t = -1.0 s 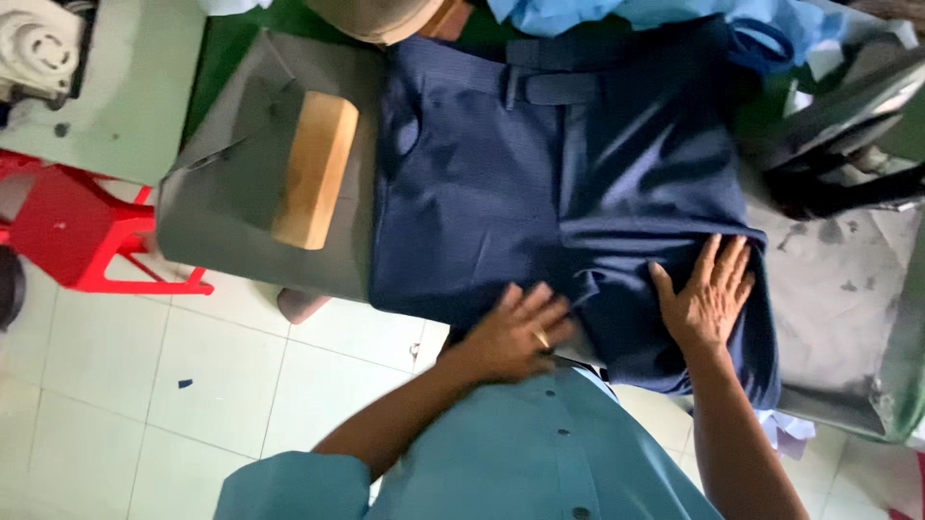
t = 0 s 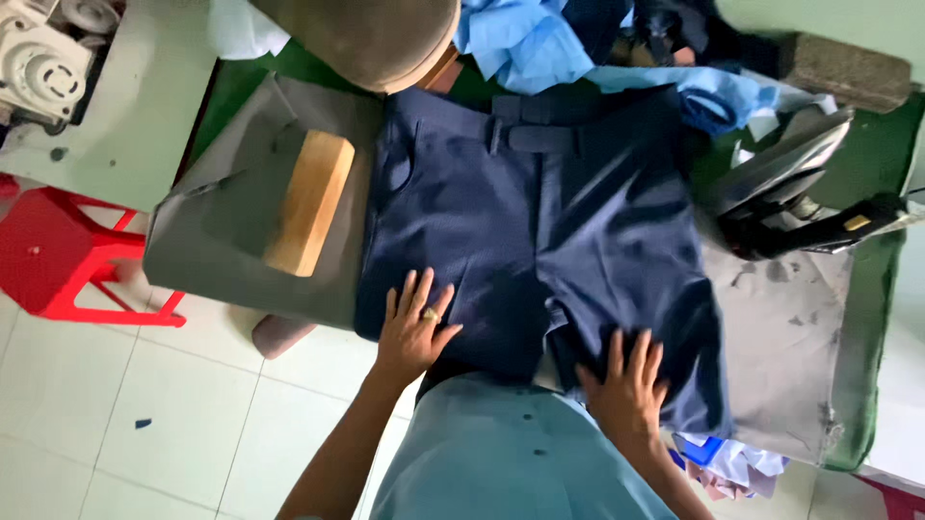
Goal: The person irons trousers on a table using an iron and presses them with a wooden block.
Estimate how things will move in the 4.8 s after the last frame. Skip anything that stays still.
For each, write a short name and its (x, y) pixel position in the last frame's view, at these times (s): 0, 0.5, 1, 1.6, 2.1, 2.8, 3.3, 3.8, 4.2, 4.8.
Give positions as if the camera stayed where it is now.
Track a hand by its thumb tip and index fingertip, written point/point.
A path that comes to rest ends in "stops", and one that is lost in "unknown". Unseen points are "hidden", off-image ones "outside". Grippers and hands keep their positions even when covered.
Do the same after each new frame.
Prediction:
navy blue trousers: (541, 248) (529, 250) (517, 290) (529, 275) (556, 299) (531, 249) (511, 261) (521, 267) (529, 272) (529, 255)
left hand: (454, 322)/(441, 284) (374, 300)/(355, 300) (383, 270)/(347, 247) (375, 181)/(363, 181) (389, 211)/(357, 219) (402, 129)/(371, 92) (576, 257)/(584, 227) (648, 283)/(666, 245) (368, 265)/(344, 251) (377, 235)/(356, 238)
right hand: (579, 376)/(618, 335) (664, 350)/(701, 353) (652, 369)/(668, 376) (707, 268)/(713, 260) (759, 323)/(776, 311) (718, 220)/(777, 187) (654, 331)/(691, 328) (664, 307)/(688, 316) (662, 297)/(695, 292) (387, 243)/(386, 199)

